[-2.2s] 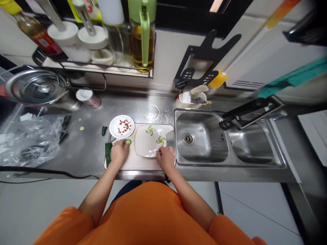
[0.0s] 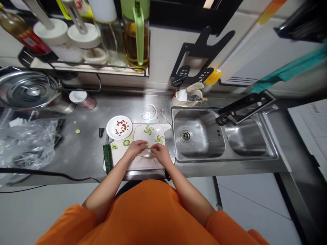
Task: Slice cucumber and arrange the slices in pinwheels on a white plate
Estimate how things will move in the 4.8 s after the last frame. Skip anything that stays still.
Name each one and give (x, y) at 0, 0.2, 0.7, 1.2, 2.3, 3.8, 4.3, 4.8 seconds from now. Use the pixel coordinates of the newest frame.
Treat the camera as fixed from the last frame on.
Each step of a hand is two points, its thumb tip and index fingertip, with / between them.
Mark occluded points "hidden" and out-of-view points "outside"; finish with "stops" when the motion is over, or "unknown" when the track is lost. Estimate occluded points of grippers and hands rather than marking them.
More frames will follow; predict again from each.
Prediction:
thin cucumber slice: hidden hidden hidden hidden hidden (127, 142) (127, 142) (148, 148)
left hand: (148, 145)/(148, 143) (147, 147)/(148, 145) (147, 148)/(149, 149) (147, 147)/(148, 145) (147, 147)/(148, 149) (126, 143)/(125, 141) (128, 142)/(126, 142) (150, 147)/(146, 147)
right hand: (152, 149)/(151, 149) (153, 150)/(153, 149) (153, 151)/(152, 151) (152, 153)/(152, 155) (153, 156)/(152, 155) (153, 154)/(153, 154) (154, 154)/(153, 154) (150, 146)/(149, 146)

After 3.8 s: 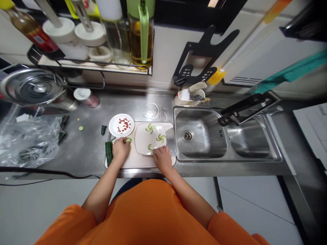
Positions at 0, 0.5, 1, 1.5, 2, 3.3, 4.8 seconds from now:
thin cucumber slice: (128, 140) (129, 140) (150, 146) stops
left hand: (128, 141)/(126, 139) (129, 140)/(128, 140) (151, 145)/(147, 145) (149, 142)/(150, 145) (149, 145)/(147, 142) (147, 150)/(148, 150) (148, 151)/(150, 153)
right hand: (155, 152)/(154, 153) (155, 152)/(154, 153) (152, 145)/(150, 144) stops

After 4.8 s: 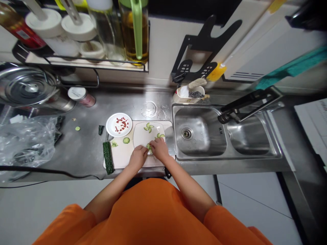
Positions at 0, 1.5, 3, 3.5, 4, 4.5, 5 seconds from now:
thin cucumber slice: hidden (127, 140) (142, 142) (140, 140) (139, 138) stops
left hand: (147, 151)/(148, 152) (124, 142)/(123, 139) (141, 138)/(141, 142) (140, 138)/(139, 137) (134, 137)/(135, 136) (133, 136)/(134, 136) (132, 137)/(133, 135)
right hand: (152, 145)/(150, 145) (159, 148)/(155, 148) (145, 140)/(144, 141) (145, 140)/(143, 140) (144, 135)/(142, 136) (143, 133)/(141, 135) (145, 135)/(143, 135)

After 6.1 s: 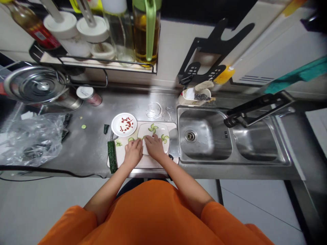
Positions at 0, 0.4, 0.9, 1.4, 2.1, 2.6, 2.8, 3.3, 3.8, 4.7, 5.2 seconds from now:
thin cucumber slice: (131, 140) (131, 140) (131, 140) (134, 141) (145, 146) (144, 145) (144, 144) (143, 138) stops
left hand: (143, 147)/(143, 140) (130, 142)/(131, 138) (131, 140)/(130, 138) (136, 141)/(134, 140) (145, 143)/(144, 146) (143, 140)/(144, 144) (144, 142)/(143, 141) (141, 137)/(141, 134) stops
right hand: (148, 143)/(145, 138) (151, 142)/(148, 138) (153, 146)/(150, 143) (151, 145)/(148, 142) (149, 145)/(147, 147) (147, 145)/(145, 146) (147, 145)/(145, 147) (147, 141)/(147, 138) stops

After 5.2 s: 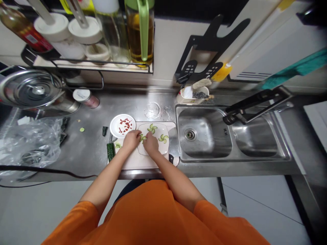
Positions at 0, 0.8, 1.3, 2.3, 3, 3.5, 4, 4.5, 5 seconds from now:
small red chili piece: hidden hidden hidden hidden (133, 133) (142, 138) stops
left hand: (139, 136)/(142, 133) (139, 136)/(143, 136) (119, 133)/(120, 132) (118, 128)/(117, 129) (130, 132)/(131, 133) (142, 139)/(142, 141) (141, 140)/(142, 141) (142, 140)/(142, 140) (140, 139)/(140, 138)
right hand: (146, 140)/(146, 137) (146, 139)/(145, 137) (163, 145)/(161, 143) (165, 149)/(162, 151) stops

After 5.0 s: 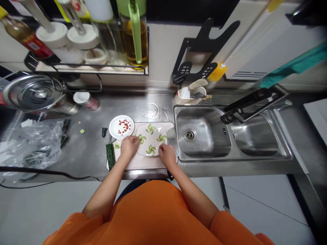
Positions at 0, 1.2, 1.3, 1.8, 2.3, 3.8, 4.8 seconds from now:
small red chili piece: hidden hidden (125, 129) (143, 128) (151, 129) stops
left hand: (138, 140)/(139, 139) (124, 129)/(124, 129) (123, 129)/(124, 130) (141, 129)/(142, 129) (150, 129)/(151, 130) (149, 129)/(149, 129) (124, 126)/(125, 124)
right hand: (161, 148)/(159, 149) (163, 148)/(161, 149) (163, 148)/(161, 149) (162, 141)/(160, 142) (156, 132)/(154, 131) (156, 131)/(153, 129) (160, 139)/(157, 136)

